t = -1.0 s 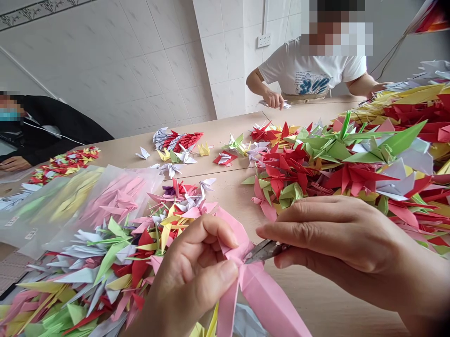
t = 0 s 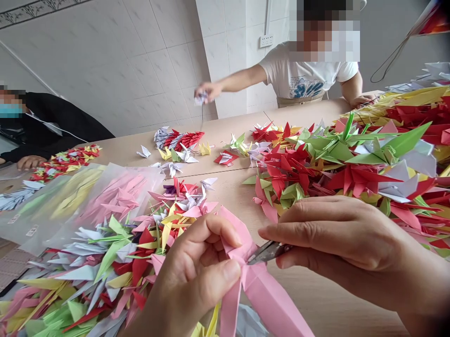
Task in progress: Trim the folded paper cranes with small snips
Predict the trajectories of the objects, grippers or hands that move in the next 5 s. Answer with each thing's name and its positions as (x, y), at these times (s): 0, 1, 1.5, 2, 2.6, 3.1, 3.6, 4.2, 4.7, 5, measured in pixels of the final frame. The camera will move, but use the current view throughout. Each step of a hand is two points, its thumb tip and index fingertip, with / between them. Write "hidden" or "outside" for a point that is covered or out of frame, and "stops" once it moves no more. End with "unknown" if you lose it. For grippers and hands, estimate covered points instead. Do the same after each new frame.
small metal thread snips: (271, 251) (298, 221) (285, 226) (279, 227) (278, 241) (273, 232) (281, 243) (287, 240) (268, 253) (264, 250)
pink paper crane: (245, 262) (255, 239) (258, 237) (247, 219) (249, 220) (246, 229) (238, 225) (247, 229) (239, 220) (235, 224)
left hand: (247, 259)/(236, 256) (250, 243)/(240, 241) (248, 235)/(250, 240) (242, 225)/(244, 230) (251, 232)/(248, 235) (244, 232)/(250, 228) (249, 237)/(250, 229) (254, 242)/(250, 227) (242, 240)/(237, 220) (227, 240)/(230, 217)
right hand: (280, 254)/(257, 243) (261, 235)/(274, 230) (265, 229)/(274, 240) (246, 236)/(261, 243) (260, 229)/(258, 241) (248, 236)/(248, 230) (258, 236)/(244, 227) (253, 237)/(249, 238) (262, 238)/(249, 238) (267, 234)/(249, 238)

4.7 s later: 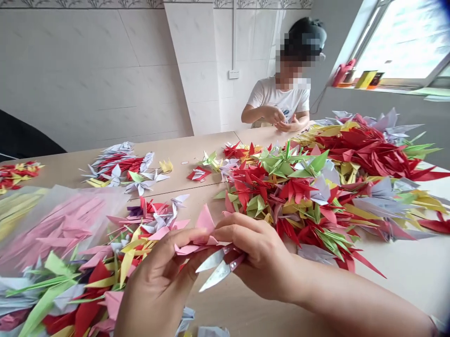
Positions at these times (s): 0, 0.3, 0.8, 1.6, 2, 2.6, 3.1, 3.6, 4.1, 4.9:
small metal thread snips: (225, 262) (224, 260) (231, 251) (271, 223) (264, 209) (224, 257) (220, 233) (244, 215) (251, 216) (244, 218)
pink paper crane: (202, 236) (200, 240) (209, 230) (234, 205) hidden hidden hidden hidden hidden hidden
pink paper crane: hidden hidden hidden hidden (160, 253) (178, 242) (196, 238) (210, 234) (213, 234) (214, 244)
left hand: (205, 254)/(202, 236) (194, 257)/(197, 234) (200, 245)/(198, 222) (192, 240)/(175, 209) (133, 220)/(102, 195) (182, 245)/(189, 231) (180, 242)/(192, 249) (180, 253)/(206, 248) (213, 263)/(220, 239) (201, 245)/(200, 255)
right hand: (221, 249)/(209, 251) (227, 245)/(211, 251) (233, 236)/(218, 239) (271, 210)/(250, 205) (264, 204)/(245, 192) (235, 247)/(233, 257) (231, 231)/(219, 233) (219, 224)/(214, 218) (220, 226)/(211, 213) (211, 241)/(215, 208)

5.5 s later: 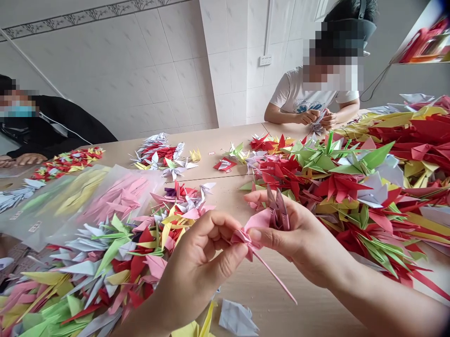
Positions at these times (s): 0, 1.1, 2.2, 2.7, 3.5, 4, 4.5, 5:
small metal thread snips: (279, 212) (273, 217) (274, 224) (271, 227) (277, 232) (276, 232) (274, 219) (288, 222)
pink paper crane: (247, 236) (246, 239) (243, 241) (240, 238) (241, 251) (241, 246) (244, 245) (235, 233)
left hand: (247, 240)/(243, 237) (237, 248)/(239, 227) (239, 242)/(244, 240) (234, 239)/(240, 242) (241, 256)/(237, 258) (233, 246)/(244, 247) (241, 244)/(241, 252) (238, 236)/(238, 233)
right hand: (245, 232)/(245, 201) (247, 239)/(254, 254) (241, 255)/(266, 255) (240, 250)/(255, 252) (245, 264)/(263, 267) (242, 257)/(268, 260) (246, 246)/(250, 253) (250, 229)/(255, 226)

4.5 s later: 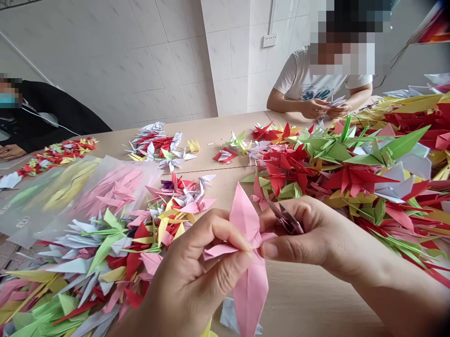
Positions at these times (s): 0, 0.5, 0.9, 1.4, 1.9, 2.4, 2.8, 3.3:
small metal thread snips: (287, 219) (305, 223) (277, 268) (292, 277) (303, 231) (310, 218) (304, 209) (303, 211)
pink paper crane: (250, 247) (239, 234) (242, 229) (245, 238) (246, 240) (250, 248) (250, 251) (249, 248)
left hand: (247, 248)/(247, 259) (242, 237)/(242, 235) (254, 249)/(249, 222) (243, 241)/(242, 233) (247, 243)/(237, 227) (257, 257)/(244, 241) (270, 268)/(256, 244) (257, 263)/(247, 234)
right hand: (254, 254)/(257, 258) (257, 229)/(263, 227) (275, 231)/(242, 231) (268, 239)/(249, 237) (250, 243)/(255, 240) (258, 257)/(256, 241) (262, 250)/(264, 234) (261, 252)/(260, 243)

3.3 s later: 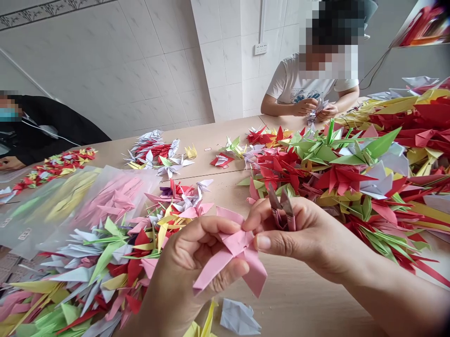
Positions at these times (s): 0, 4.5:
small metal thread snips: (283, 211) (249, 251)
pink paper crane: (238, 245) (204, 230)
left hand: (247, 259)/(237, 233) (216, 250)/(193, 245)
right hand: (247, 247)/(247, 240) (246, 257)/(248, 273)

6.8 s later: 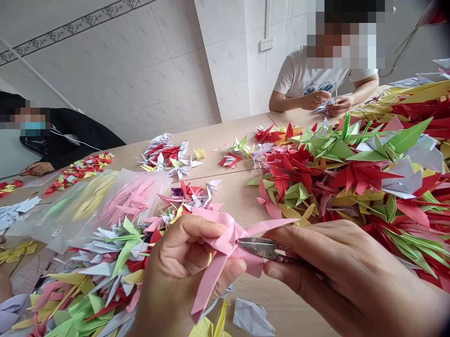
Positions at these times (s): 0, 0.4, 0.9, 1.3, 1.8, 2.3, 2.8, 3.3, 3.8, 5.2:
small metal thread snips: (266, 249) (265, 248) (265, 248) (269, 246) (306, 209) (298, 226) (294, 227) (293, 223) (291, 225) (288, 229)
pink paper crane: (229, 238) (230, 239) (230, 239) (230, 238) (233, 234) (253, 250) (256, 239) (253, 233) stops
left hand: (244, 251)/(220, 235) (244, 252)/(220, 236) (247, 256)/(221, 240) (249, 256)/(222, 239) (238, 249)/(222, 228) (247, 244)/(253, 233) (262, 256)/(267, 241) (247, 239)/(239, 228) (247, 241)/(235, 227) (257, 251)/(242, 228)
right hand: (280, 256)/(264, 257) (284, 256)/(267, 263) (278, 245)/(268, 261) (276, 251)/(263, 247) (288, 229)/(292, 226) (260, 250)/(282, 248) (259, 252)/(286, 253) (261, 242)/(277, 241) (258, 261)/(276, 240) (250, 252)/(264, 241)

